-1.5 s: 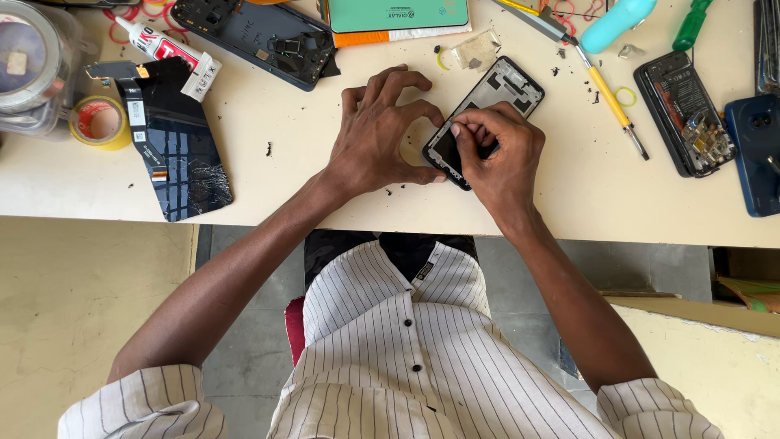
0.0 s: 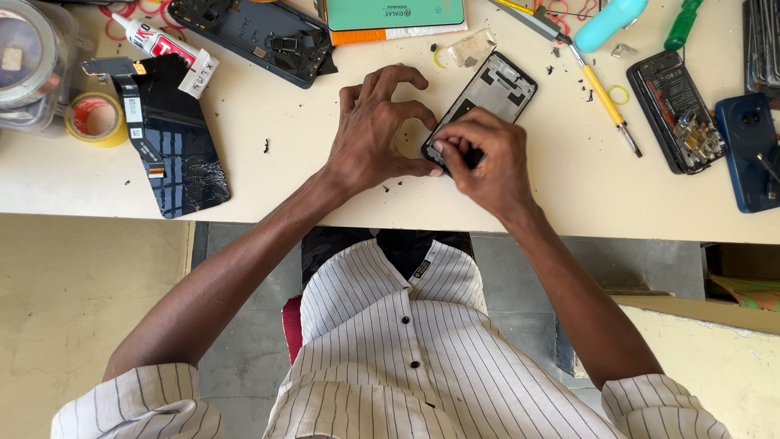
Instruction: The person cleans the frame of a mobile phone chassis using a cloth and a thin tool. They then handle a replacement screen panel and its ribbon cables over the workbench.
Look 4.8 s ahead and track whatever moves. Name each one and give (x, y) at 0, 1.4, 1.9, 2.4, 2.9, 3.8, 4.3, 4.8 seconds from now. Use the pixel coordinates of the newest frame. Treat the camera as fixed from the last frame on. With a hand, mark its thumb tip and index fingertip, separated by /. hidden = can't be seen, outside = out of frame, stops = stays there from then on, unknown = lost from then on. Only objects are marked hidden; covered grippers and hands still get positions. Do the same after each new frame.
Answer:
left hand: (431, 183)/(429, 136) (432, 180)/(432, 134) (437, 181)/(442, 118) (433, 181)/(442, 121) stops
right hand: (440, 144)/(437, 137) (451, 131)/(450, 124) (468, 122)/(467, 117) (457, 128)/(456, 123) (458, 127)/(458, 122) (456, 134)/(455, 126) (450, 145)/(446, 139) (454, 136)/(452, 129)

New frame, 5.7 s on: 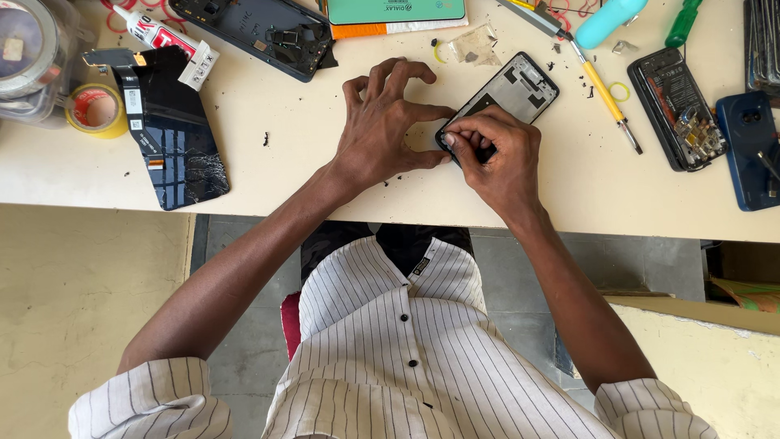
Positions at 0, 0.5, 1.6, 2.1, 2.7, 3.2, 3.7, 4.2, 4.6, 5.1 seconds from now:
black and silver phone chassis: (496, 111) (496, 107) (495, 128) (490, 125) (491, 125) (492, 121) (492, 127) (494, 128) (495, 129) (496, 138)
left hand: (437, 167)/(447, 121) (434, 169)/(446, 123) (441, 179)/(438, 59) (444, 180)/(411, 100) (438, 173)/(417, 100) (431, 173)/(420, 103) stops
right hand: (448, 135)/(450, 129) (445, 143)/(442, 135) (461, 114)/(462, 105) (438, 110)/(439, 100) (439, 111)/(442, 109) (430, 119)/(427, 108) (449, 119)/(444, 106) (445, 113)/(442, 100) (444, 111)/(442, 102) (446, 122)/(443, 112)

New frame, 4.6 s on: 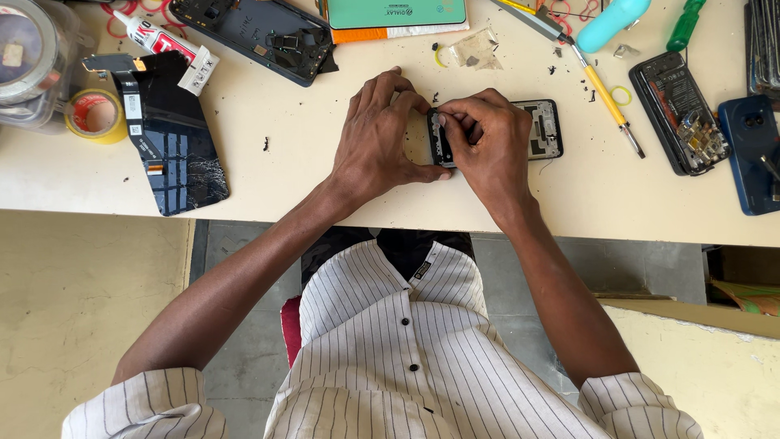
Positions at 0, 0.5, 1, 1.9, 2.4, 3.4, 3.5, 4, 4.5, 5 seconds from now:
left hand: (442, 181)/(420, 110) (434, 180)/(425, 109) stops

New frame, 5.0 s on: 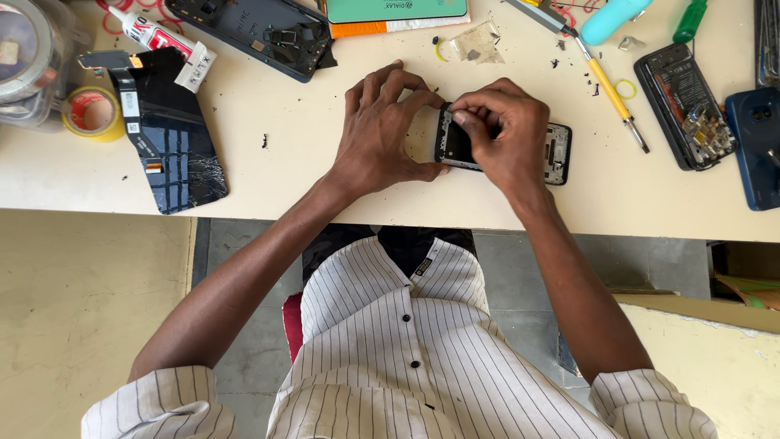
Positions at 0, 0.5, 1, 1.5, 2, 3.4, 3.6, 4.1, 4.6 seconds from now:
black and silver phone chassis: (503, 144) (505, 143) (505, 146) (505, 146) (505, 146) (505, 146) (505, 146) (496, 134) (474, 112)
small thin metal blade: (448, 110) (470, 95) (482, 82) (489, 74) (503, 68) (513, 62) (526, 53) (479, 94) hidden
left hand: (434, 177)/(436, 104) (447, 138)/(430, 106) (440, 74)/(429, 80) (468, 112)/(438, 105) (482, 116)/(444, 101) (479, 79)/(446, 96) (465, 98)/(458, 93) (457, 89)/(450, 82) (463, 68)/(465, 39)
right hand: (459, 115)/(454, 106) (473, 98)/(473, 94) (487, 90)/(482, 83) (494, 79)/(490, 72) (511, 72)/(504, 65) (526, 69)/(516, 60) (534, 65)/(533, 52) (495, 124)/(497, 95) (480, 89)/(481, 74)

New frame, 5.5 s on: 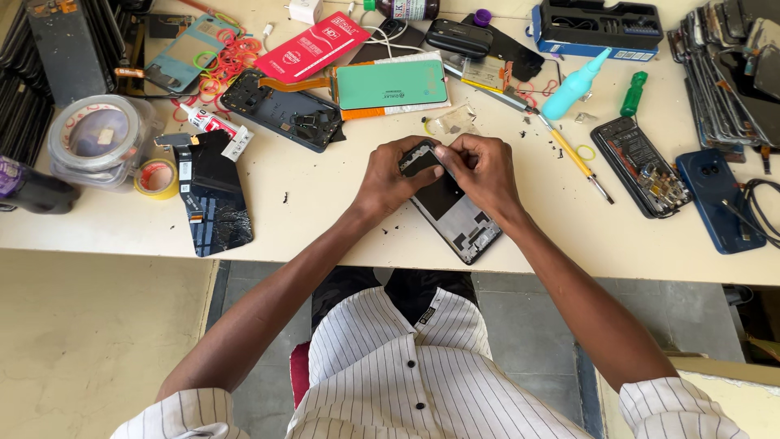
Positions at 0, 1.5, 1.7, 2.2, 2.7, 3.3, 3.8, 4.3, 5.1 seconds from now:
black and silver phone chassis: (448, 202) (452, 203) (451, 202) (451, 194) (450, 194) (439, 184) (434, 182) stops
left hand: (439, 173)/(434, 149) (445, 175)/(434, 151) (442, 175)/(434, 151) (439, 165)/(432, 146) (440, 163)/(429, 144) (425, 154)/(418, 136) (422, 154)/(414, 136) (414, 151)/(405, 132) (414, 148)/(405, 131)
right hand: (439, 152)/(446, 164) (434, 145)/(460, 170) (434, 142)/(459, 168) (437, 150)/(446, 164) (448, 164)/(442, 149) (450, 162)/(454, 163) (444, 158)/(458, 168) (474, 178)/(477, 147) (476, 178)/(480, 142)

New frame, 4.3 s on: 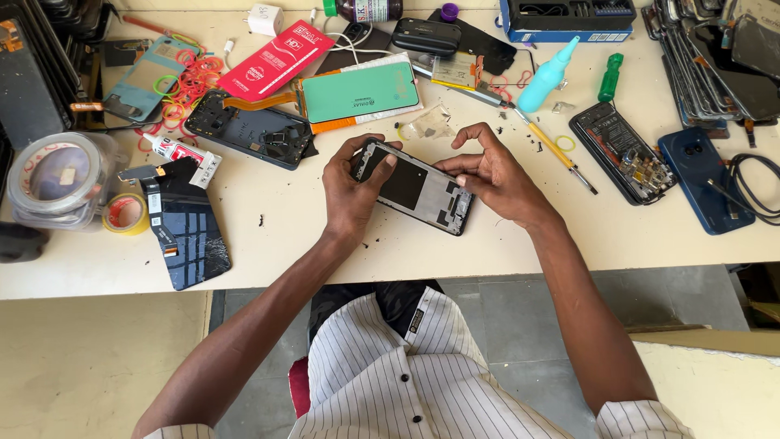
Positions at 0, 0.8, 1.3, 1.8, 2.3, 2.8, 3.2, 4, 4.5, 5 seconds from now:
black and silver phone chassis: (413, 187) (416, 186) (415, 185) (416, 183) (412, 178) (418, 181) (418, 181) (417, 180) (408, 176) (390, 164)
left hand: (394, 158)/(384, 140) (394, 155)/(384, 139) (394, 157)/(384, 139) (395, 155)/(381, 139) (390, 150)/(376, 135) (396, 150)/(384, 136) (396, 151)/(381, 136) (394, 150)/(379, 136) (384, 149)/(368, 135) (335, 126)/(353, 125)
right hand: (459, 180)/(458, 149) (461, 179)/(462, 143) (446, 167)/(458, 139) (452, 164)/(463, 138) (468, 173)/(451, 161) (447, 160)/(461, 170) (478, 179)/(460, 164) (468, 172)/(453, 162) (446, 160)/(445, 162) (439, 144)/(432, 139)

